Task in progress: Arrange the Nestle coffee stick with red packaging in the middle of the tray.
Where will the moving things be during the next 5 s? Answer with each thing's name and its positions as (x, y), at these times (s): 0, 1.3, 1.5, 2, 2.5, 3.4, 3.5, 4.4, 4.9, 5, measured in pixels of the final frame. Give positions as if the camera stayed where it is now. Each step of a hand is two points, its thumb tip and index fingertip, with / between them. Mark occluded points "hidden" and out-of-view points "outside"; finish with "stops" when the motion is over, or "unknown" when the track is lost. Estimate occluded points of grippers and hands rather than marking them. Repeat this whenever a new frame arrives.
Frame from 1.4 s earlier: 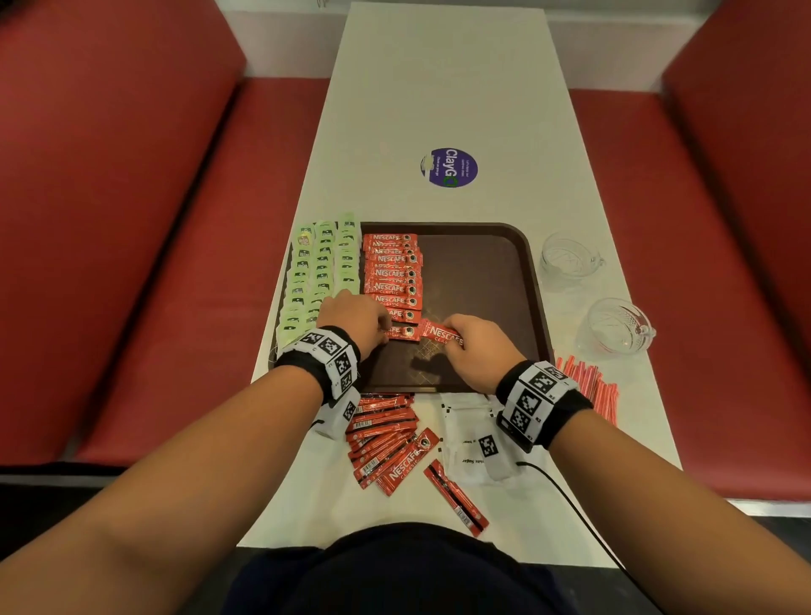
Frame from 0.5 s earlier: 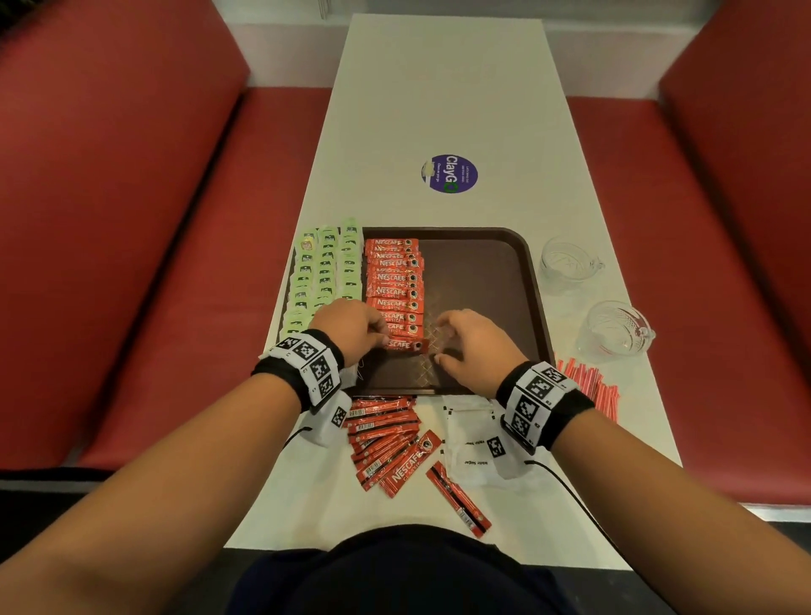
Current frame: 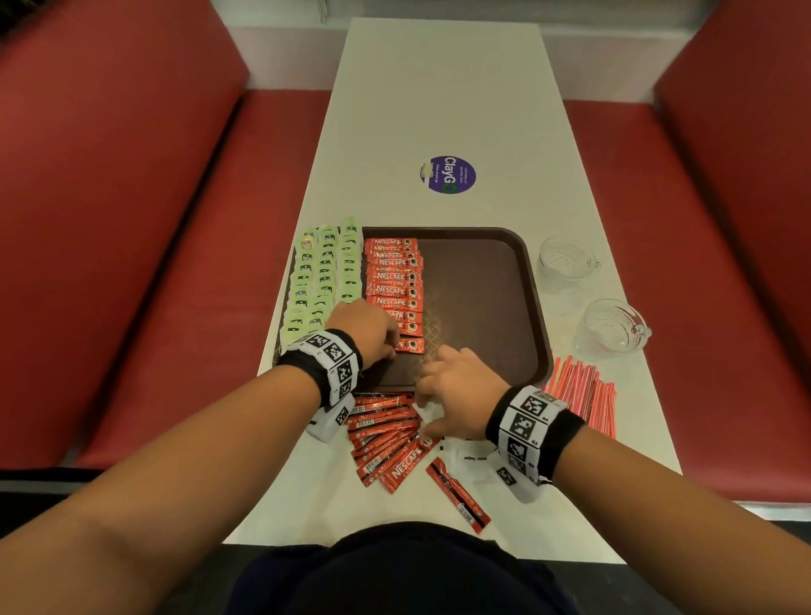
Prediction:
red Nescafe coffee stick: (407, 463) (421, 435) (421, 389) (409, 363) (396, 357) (405, 346) (405, 346) (405, 346) hidden hidden
red Nescafe coffee stick: (459, 495) (431, 465) (442, 403) (431, 349) (447, 320) (438, 332) (432, 333) (416, 313) (407, 350) (405, 362)
left hand: (397, 349)/(393, 341) (423, 434)/(410, 430) (415, 393)/(410, 393) (411, 363)/(414, 361) (388, 350)/(382, 347) (416, 318)/(404, 321) (424, 314)/(420, 314) (423, 332)/(417, 307) (399, 343)/(406, 343) (398, 351)/(401, 349)
right hand: (414, 432)/(418, 404) (460, 471)/(464, 474) (470, 415)/(454, 403) (428, 364)/(427, 352) (433, 320)/(450, 340) (439, 337)/(442, 343) (434, 340)/(433, 342) (424, 326)/(424, 319) (434, 373)/(438, 359) (441, 383)/(444, 375)

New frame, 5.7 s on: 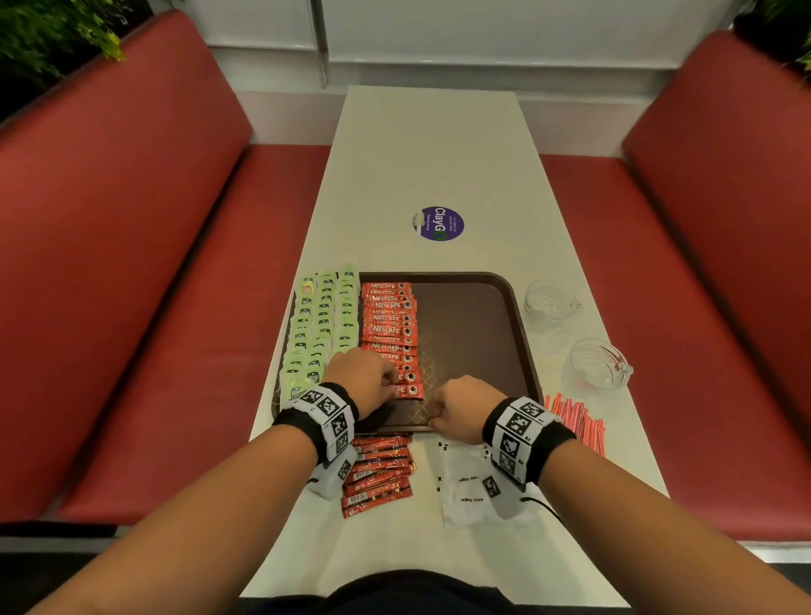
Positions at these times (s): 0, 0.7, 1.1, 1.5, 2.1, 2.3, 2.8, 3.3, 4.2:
red Nescafe coffee stick: (381, 441) (381, 441) (383, 438) (399, 419) (403, 405) (403, 397) (428, 370) (425, 378) (398, 408)
red Nescafe coffee stick: (381, 454) (381, 454) (374, 446) (377, 440) (381, 421) (385, 411) (398, 403) (398, 397) hidden
left hand: (401, 388)/(395, 381) (359, 473)/(355, 439) (350, 460)/(344, 459) (363, 462)/(366, 448) (373, 420)/(374, 415) (384, 409)/(383, 407) (389, 398)/(383, 390) (397, 395)/(397, 377) (389, 408)/(389, 396)
right hand: (432, 420)/(442, 424) (389, 458)/(392, 451) (419, 432)/(404, 432) (402, 437)/(399, 423) (407, 415)/(405, 415) (408, 406)/(409, 411) (441, 366)/(449, 386) (441, 381)/(439, 389) (439, 419)/(450, 428)

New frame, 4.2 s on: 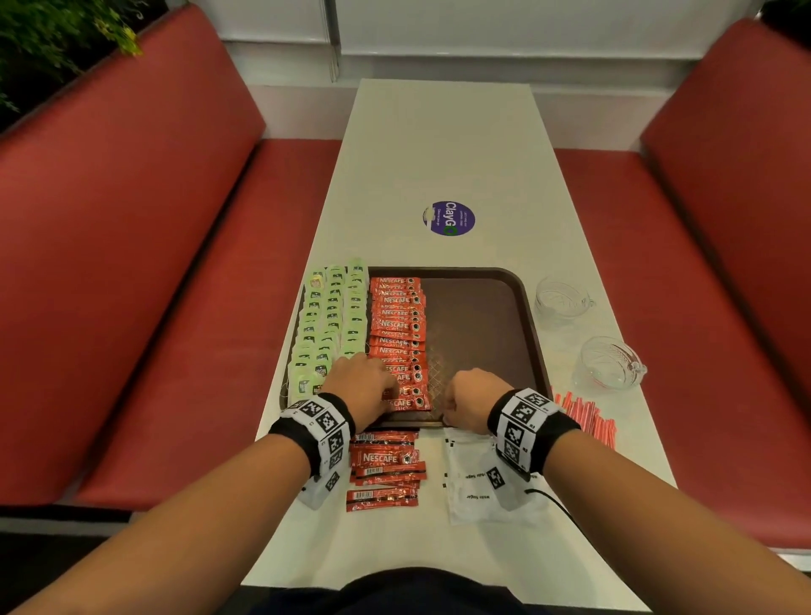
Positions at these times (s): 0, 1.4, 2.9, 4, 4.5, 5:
red Nescafe coffee stick: (385, 457) (372, 467) (400, 412) (403, 403) hidden hidden
red Nescafe coffee stick: (390, 468) (384, 476) (426, 368) (413, 379) (402, 412) (402, 405)
left hand: (396, 403)/(396, 390) (367, 460)/(362, 448) (393, 402)/(387, 399) (404, 383)/(401, 377) (394, 404)/(390, 382) (394, 396)/(394, 381)
right hand: (447, 415)/(457, 424) (403, 473)/(395, 462) (427, 365)/(435, 387) (426, 384)/(427, 390) (439, 396)/(442, 405) (434, 397)/(437, 399)

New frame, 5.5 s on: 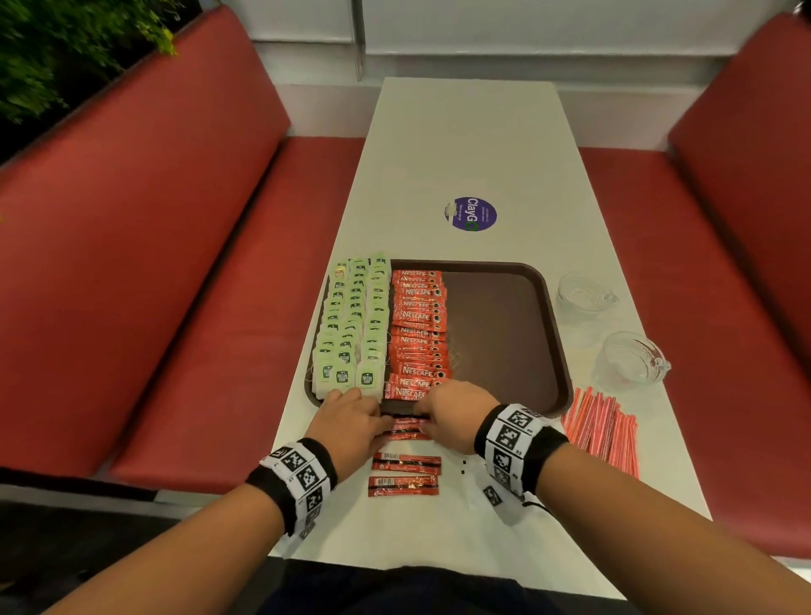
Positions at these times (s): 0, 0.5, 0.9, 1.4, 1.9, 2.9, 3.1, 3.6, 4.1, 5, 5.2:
red Nescafe coffee stick: (405, 425) (393, 439) (373, 414) (412, 396) (423, 398) hidden hidden hidden hidden hidden hidden
red Nescafe coffee stick: (405, 435) (400, 452) (395, 444) (452, 394) (455, 386) (425, 401) (427, 400) (425, 393) (418, 393) hidden hidden
red Nescafe coffee stick: (407, 463) (407, 463) (407, 463) (407, 463) (407, 463) (407, 463) (407, 463) (407, 463) (410, 477) (415, 395) (425, 391)
red Nescafe coffee stick: (403, 486) (403, 486) (403, 486) (403, 486) (403, 486) (403, 486) (403, 486) (403, 486) (406, 495) (398, 404) (406, 391)
left hand: (386, 451)/(388, 436) (380, 448)/(386, 439) (355, 409)/(361, 406) (402, 387)/(406, 384) (414, 389)/(410, 381) (418, 396)/(408, 386) (418, 394)/(413, 386) (420, 383)/(415, 373) (403, 504)/(394, 483) (389, 397)/(394, 393) (406, 386)/(409, 380)
right hand: (421, 422)/(417, 418) (425, 441)/(427, 436) (422, 439)/(418, 435) (463, 386)/(465, 389) (469, 384)/(461, 384) (470, 402)/(474, 411) (464, 400)/(469, 406) (447, 395)/(448, 389) (418, 474)/(412, 449) (417, 406)/(421, 402) (422, 397)/(427, 403)

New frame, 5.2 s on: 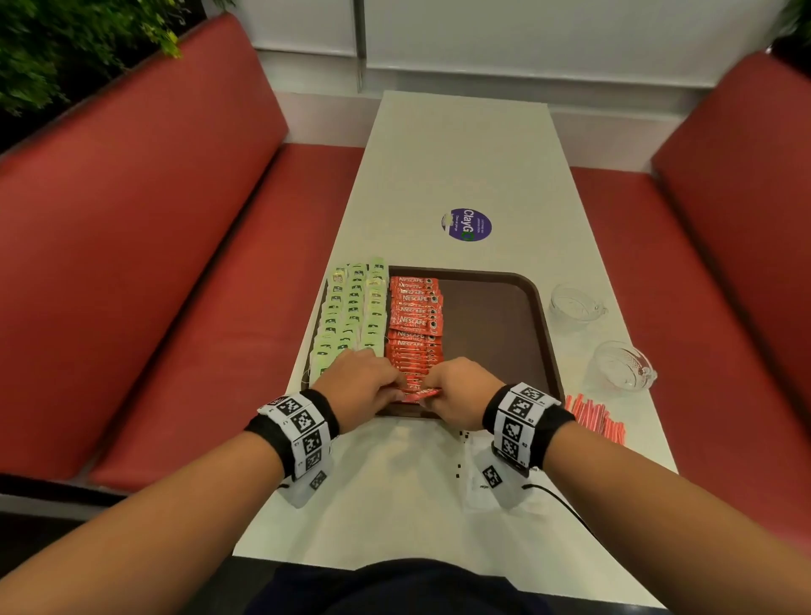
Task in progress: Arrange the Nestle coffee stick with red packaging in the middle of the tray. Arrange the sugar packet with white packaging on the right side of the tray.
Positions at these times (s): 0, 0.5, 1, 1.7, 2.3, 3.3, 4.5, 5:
red Nescafe coffee stick: (422, 394) (437, 367) (435, 383) (417, 405) (414, 404) hidden hidden hidden
red Nescafe coffee stick: (403, 394) (419, 403) hidden hidden hidden hidden hidden hidden
white sugar packet: hidden hidden hidden hidden hidden hidden (504, 374) (488, 322)
white sugar packet: hidden hidden hidden hidden hidden hidden (509, 377) (516, 350)
left hand: (404, 389)/(407, 383) (412, 392)/(414, 389) (434, 393)/(432, 364) (406, 393)/(405, 387) (411, 366)/(403, 345) (485, 415)/(484, 419) (492, 371)/(494, 354) (490, 322)/(484, 316)
right hand: (420, 399)/(425, 406) (456, 359)/(462, 380) (449, 382)/(442, 385) (459, 404)/(457, 408) (454, 386)/(449, 363) (512, 432)/(513, 418) (508, 377)/(506, 362) (513, 343)/(504, 345)

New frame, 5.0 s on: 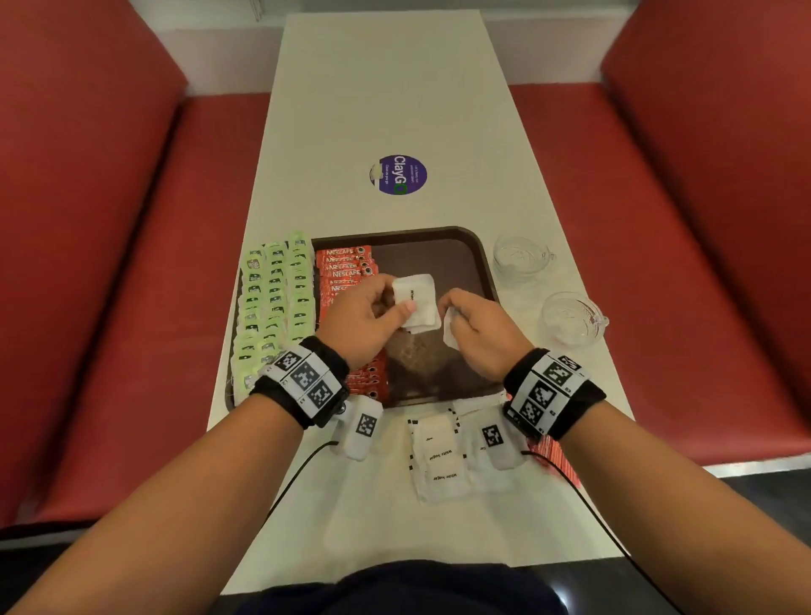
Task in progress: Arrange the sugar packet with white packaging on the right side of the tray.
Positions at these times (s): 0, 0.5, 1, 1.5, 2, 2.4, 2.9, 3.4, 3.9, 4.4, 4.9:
white sugar packet: (416, 302) (422, 280) (396, 251) (398, 250) (397, 245) (396, 241) (396, 241) hidden hidden hidden hidden
white sugar packet: (452, 327) (442, 285) (445, 273) (439, 273) (435, 267) (396, 251) (397, 256) (399, 260) hidden hidden hidden
white sugar packet: hidden hidden hidden hidden hidden (462, 283) (453, 281) (440, 270) (397, 254) (402, 264) (398, 254)
left hand: (416, 303)/(413, 294) (424, 280)/(425, 275) (391, 250)/(379, 237) (399, 258)/(396, 251) (429, 265)/(429, 262) (387, 240)/(385, 238) (388, 247)/(387, 243) (434, 228)/(419, 246) (386, 248)/(385, 241) (396, 261)/(394, 247) (446, 305)/(444, 303)
right hand: (450, 318)/(440, 322) (441, 295)/(438, 296) (444, 284)/(443, 283) (440, 284)/(442, 284) (439, 275)/(439, 274) (458, 266)/(448, 275) (461, 286)/(454, 272) (442, 276)/(448, 268) (447, 319)/(452, 307) (467, 399)/(468, 381) (475, 428)/(474, 400)

